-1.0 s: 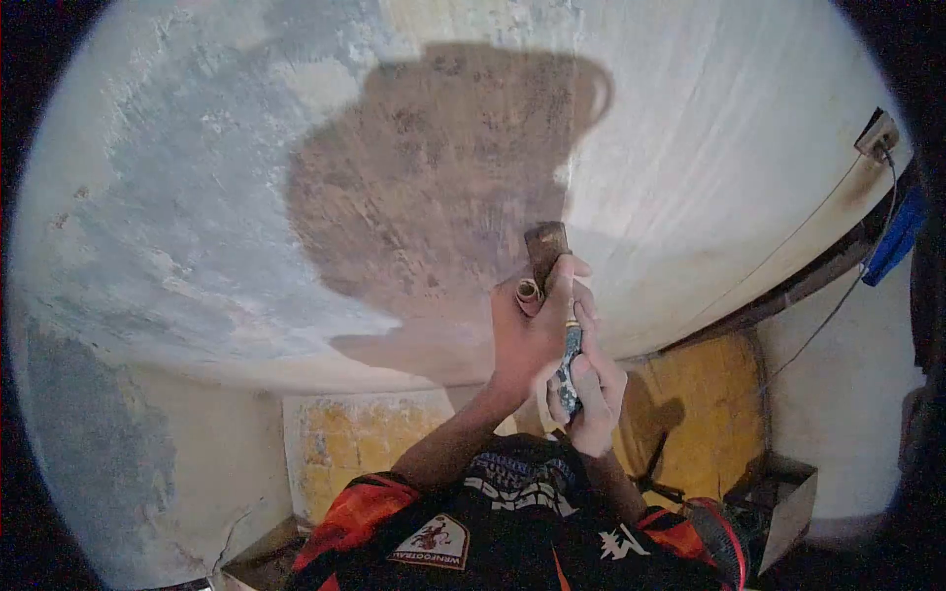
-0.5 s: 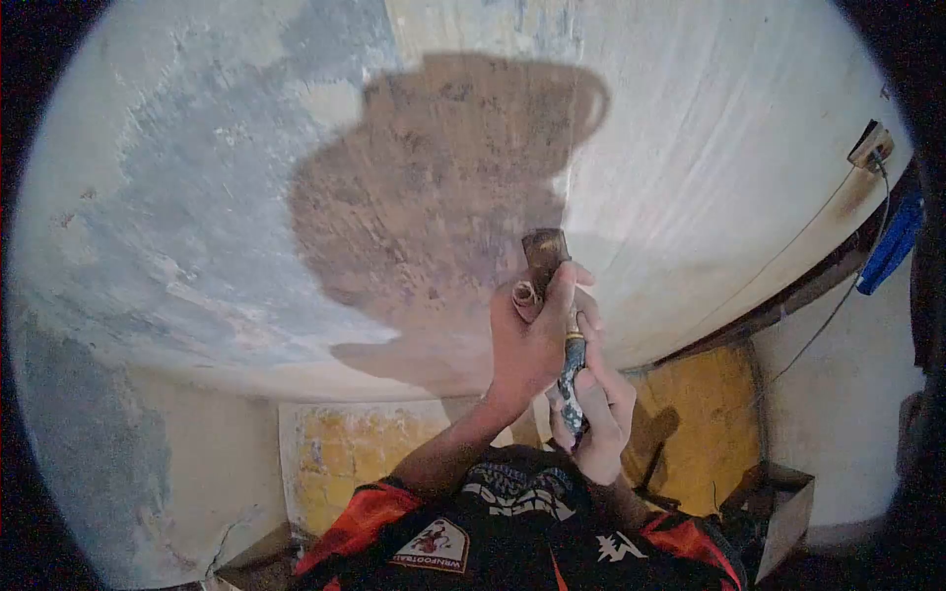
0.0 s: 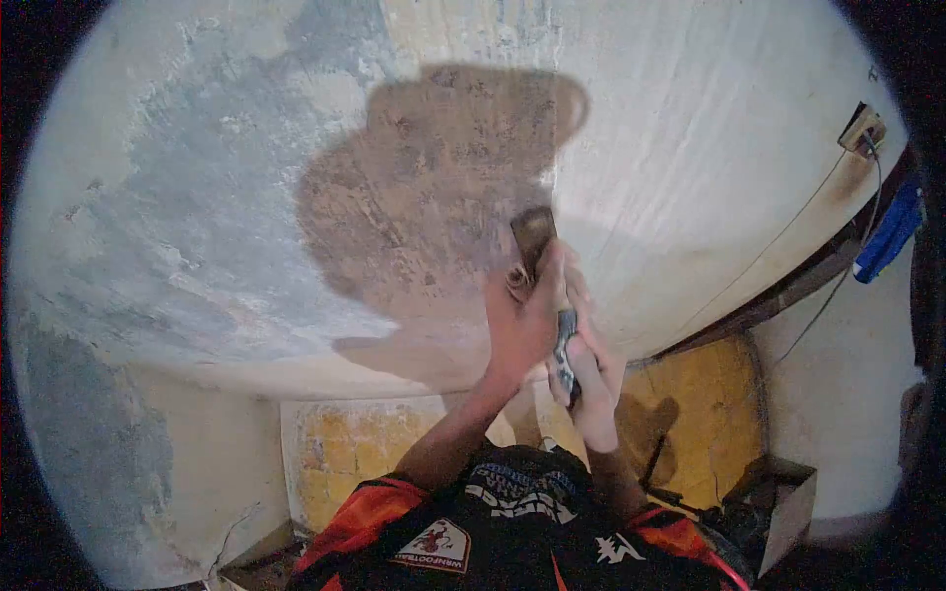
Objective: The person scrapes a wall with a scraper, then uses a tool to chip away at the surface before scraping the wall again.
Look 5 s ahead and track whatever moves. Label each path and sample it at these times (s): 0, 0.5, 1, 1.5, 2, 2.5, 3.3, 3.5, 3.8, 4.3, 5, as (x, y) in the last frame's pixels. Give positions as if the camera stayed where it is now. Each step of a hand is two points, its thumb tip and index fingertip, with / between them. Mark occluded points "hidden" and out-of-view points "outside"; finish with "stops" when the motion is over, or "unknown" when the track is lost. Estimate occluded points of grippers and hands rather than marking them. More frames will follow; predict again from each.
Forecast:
metal scraper with patterned handle: (563, 301) (566, 306) (564, 302) (564, 285) (566, 272) (572, 271) (582, 236) (576, 266) (569, 258) (568, 262) (587, 226)
rolled piece of sandpaper: (519, 281) (524, 284) (520, 278) (515, 256) (511, 241) (509, 219) (517, 181) (520, 219) (508, 209) (505, 216) (506, 158)
left hand: (554, 247)/(567, 262) (560, 250)/(577, 268) (559, 249)/(572, 267) (553, 238)/(568, 254) (566, 213)/(577, 237) (567, 190)/(590, 221) (560, 161)/(571, 190) (578, 192)/(590, 221) (559, 182)/(568, 203) (566, 158)/(570, 169) (574, 131)/(590, 164)
right hand: (577, 338)/(569, 294) (581, 342)/(567, 309) (577, 345)/(567, 310) (576, 336)/(566, 293) (584, 326)/(566, 293) (594, 321)/(579, 270) (603, 305)/(595, 240) (605, 318)/(594, 259) (592, 314)/(587, 251) (602, 298)/(598, 227) (612, 294)/(607, 227)

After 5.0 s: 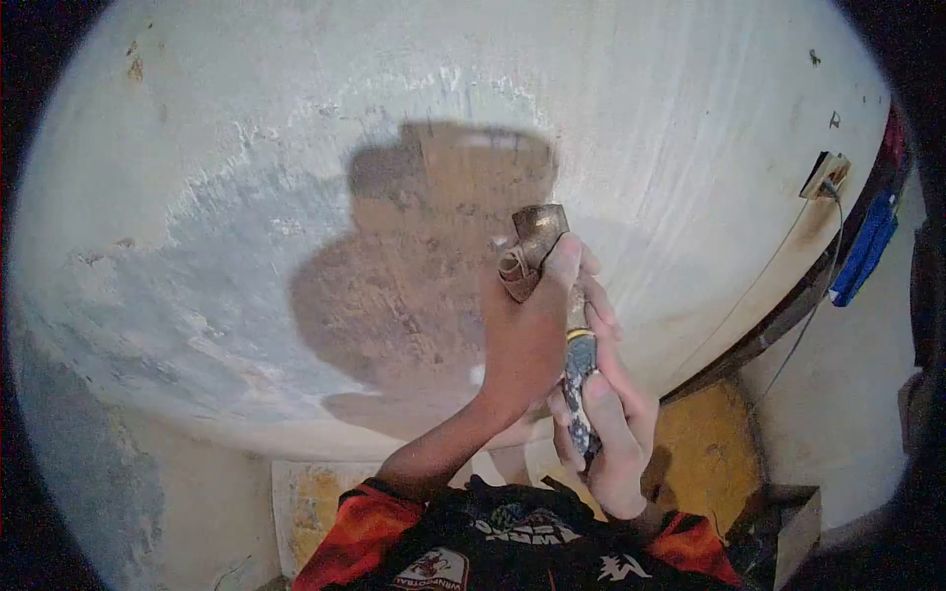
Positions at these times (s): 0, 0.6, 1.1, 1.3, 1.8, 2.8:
metal scraper with patterned handle: (576, 322) (583, 290) (567, 335) (566, 338) (570, 319) (566, 334)
rolled piece of sandpaper: (514, 272) (515, 231) (517, 295) (513, 301) (514, 278) (512, 294)
left hand: (567, 249)/(579, 274) (579, 218)/(591, 246) (567, 256)/(572, 277) (560, 262)/(568, 280) (571, 265)/(574, 282) (558, 267)/(562, 274)
right hand: (596, 374)/(592, 316) (609, 352)/(590, 287) (591, 371)/(577, 319) stops

